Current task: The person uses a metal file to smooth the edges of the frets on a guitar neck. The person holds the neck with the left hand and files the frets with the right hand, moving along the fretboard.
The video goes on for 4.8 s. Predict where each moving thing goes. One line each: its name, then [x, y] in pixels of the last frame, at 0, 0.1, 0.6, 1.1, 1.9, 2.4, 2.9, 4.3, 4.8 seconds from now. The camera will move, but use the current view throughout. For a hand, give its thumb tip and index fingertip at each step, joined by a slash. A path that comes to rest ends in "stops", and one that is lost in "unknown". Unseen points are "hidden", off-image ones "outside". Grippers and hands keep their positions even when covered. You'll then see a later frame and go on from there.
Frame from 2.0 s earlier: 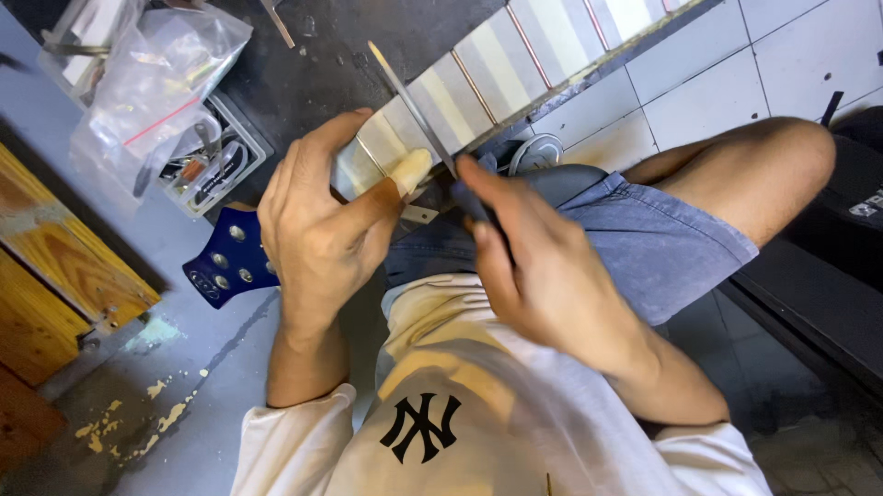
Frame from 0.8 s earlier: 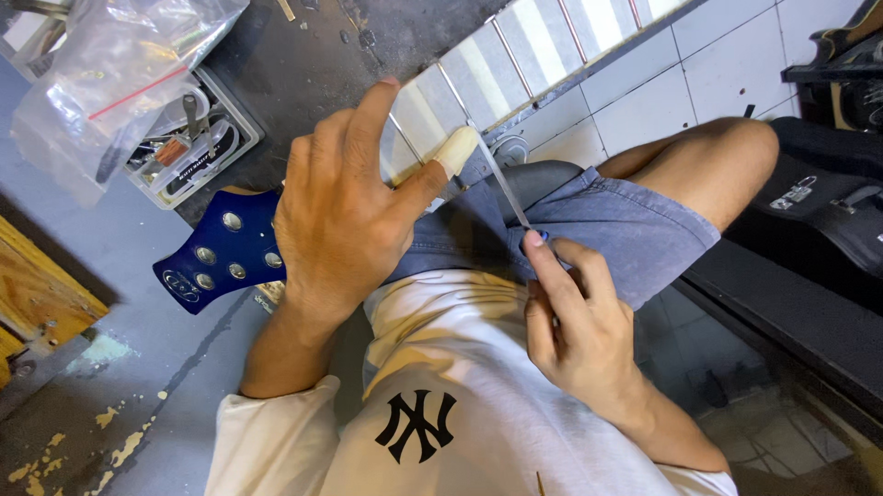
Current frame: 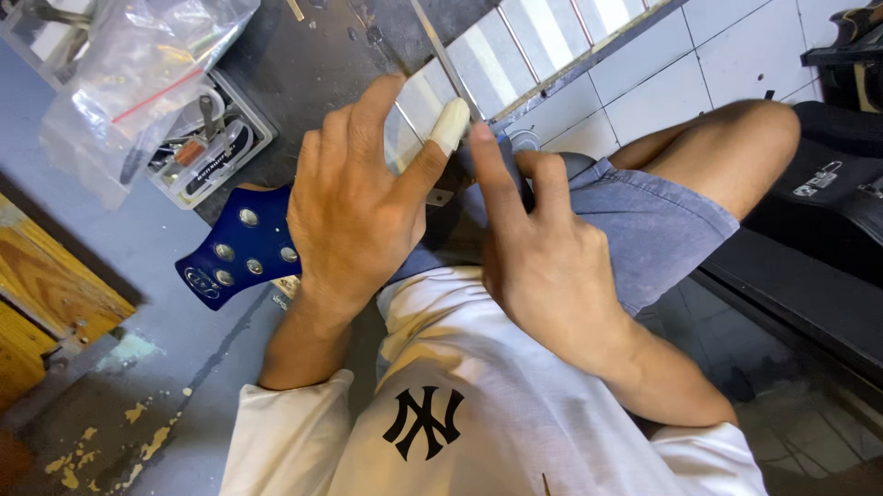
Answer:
metal file with blue and black handle: [473, 113] [509, 177] [516, 189] [523, 190] [473, 123] [523, 203] [506, 176] [485, 135] [468, 108]
left hand: [431, 135]/[448, 116] [426, 130]/[440, 122] [430, 132]/[438, 114] [429, 142]/[426, 135] [429, 143]/[430, 145] [418, 160]/[435, 145] [422, 150]/[435, 133] [422, 147]/[440, 148] [419, 148]/[459, 117]
right hand: [516, 246]/[496, 146] [535, 278]/[522, 193] [527, 288]/[531, 202] [542, 295]/[536, 210] [514, 229]/[498, 143] [542, 269]/[546, 214] [532, 253]/[527, 189] [523, 243]/[512, 172] [510, 225]/[496, 142]

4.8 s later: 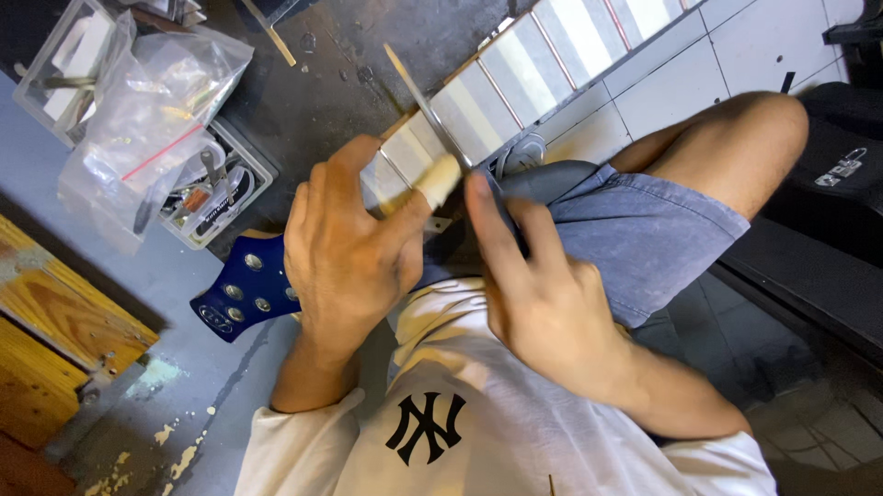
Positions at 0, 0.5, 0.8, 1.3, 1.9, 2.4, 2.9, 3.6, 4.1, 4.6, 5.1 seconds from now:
metal file with blue and black handle: [458, 154] [464, 170] [493, 217] [480, 196] [501, 219] [506, 217] [499, 223] [510, 179] [499, 218] [480, 183] [483, 210]
left hand: [411, 198]/[447, 169] [413, 193]/[424, 189] [413, 194]/[429, 200] [423, 191]/[413, 167] [418, 196]/[429, 194] [401, 198]/[433, 185] [421, 194]/[420, 204] [409, 190]/[417, 196] [400, 199]/[428, 193] [397, 197]/[435, 172] [410, 196]/[430, 196]
right hand: [505, 263]/[486, 188] [501, 264]/[490, 200] [527, 288]/[517, 237] [523, 270]/[514, 219] [537, 290]/[528, 243] [540, 285]/[531, 225] [530, 290]/[520, 236] [536, 259]/[531, 198] [541, 290]/[521, 245] [518, 283]/[505, 213] [521, 283]/[501, 234]

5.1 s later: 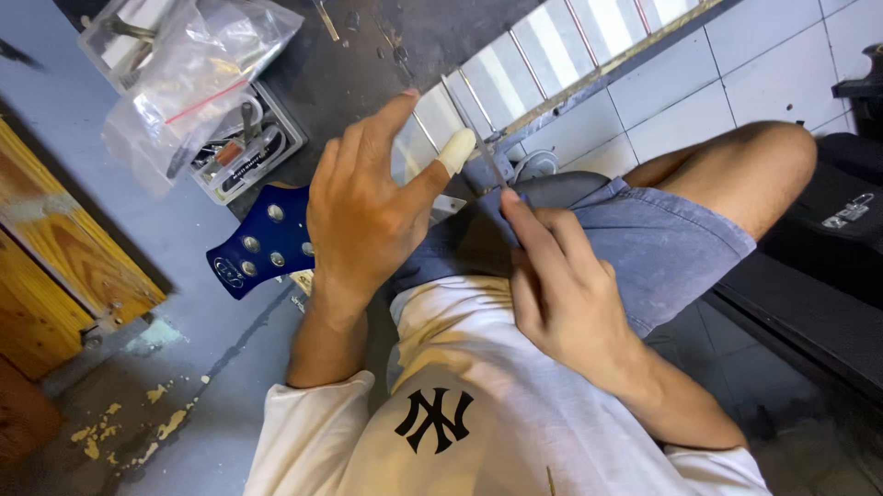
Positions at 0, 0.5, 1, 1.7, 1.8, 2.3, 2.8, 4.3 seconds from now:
metal file with blue and black handle: [497, 176] [531, 220] [516, 182] [496, 156] [527, 205] [618, 142] [533, 202] [516, 151]
left hand: [430, 156]/[449, 157] [427, 162]/[461, 145] [439, 151]/[451, 151] [449, 148]/[443, 136] [446, 146]/[442, 143] [446, 156]/[417, 155] [435, 154]/[421, 148] [440, 155]/[427, 142]
right hand: [528, 253]/[513, 198] [555, 284]/[549, 232] [535, 260]/[528, 184] [532, 260]/[520, 175] [547, 290]/[541, 213] [569, 191]/[632, 115] [474, 198]/[473, 159] [463, 161]/[466, 167]

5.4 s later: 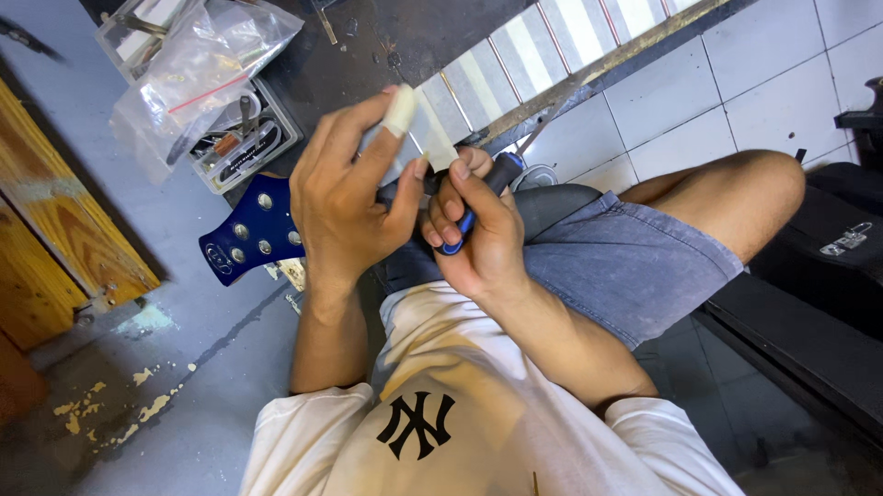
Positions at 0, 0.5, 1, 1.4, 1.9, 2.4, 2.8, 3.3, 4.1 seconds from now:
metal file with blue and black handle: [513, 157] [523, 165] [511, 169] [508, 171] [540, 174] [550, 151] [537, 124] [546, 141] [461, 183]
strip of masking tape: [432, 135] [426, 129] [424, 120] [432, 134] [427, 135] [420, 130] [426, 131] [419, 126] [384, 60]
left hand: [414, 149]/[407, 115] [431, 154]/[433, 144] [413, 149]/[415, 148] [428, 153]/[424, 140] [421, 157]/[420, 146] [423, 152]/[418, 151] [423, 154]/[424, 144] [404, 146]/[410, 136] [331, 41]/outside
right hand: [454, 165]/[459, 166] [462, 179]/[457, 176] [473, 188]/[449, 167] [471, 198]/[453, 169] [471, 214]/[465, 178] [470, 161]/[473, 133] [469, 139]/[468, 142] [480, 163]/[476, 159] [476, 152]/[455, 135]

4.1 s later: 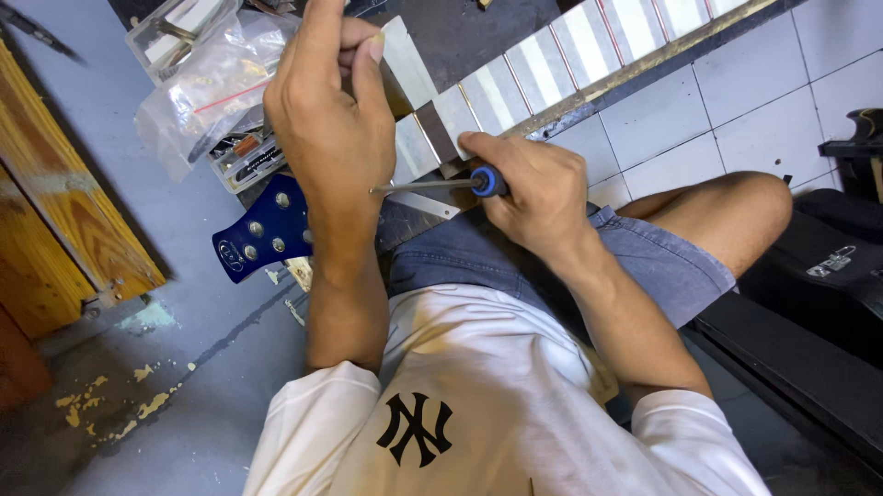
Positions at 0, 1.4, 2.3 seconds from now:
metal file with blue and black handle: [473, 182] hidden [551, 143]
strip of masking tape: [406, 66] [387, 26] [482, 143]
strip of masking tape: [457, 120] hidden [545, 73]
left hand: [364, 44]/outside [352, 43]/[351, 13] [487, 198]/[487, 171]

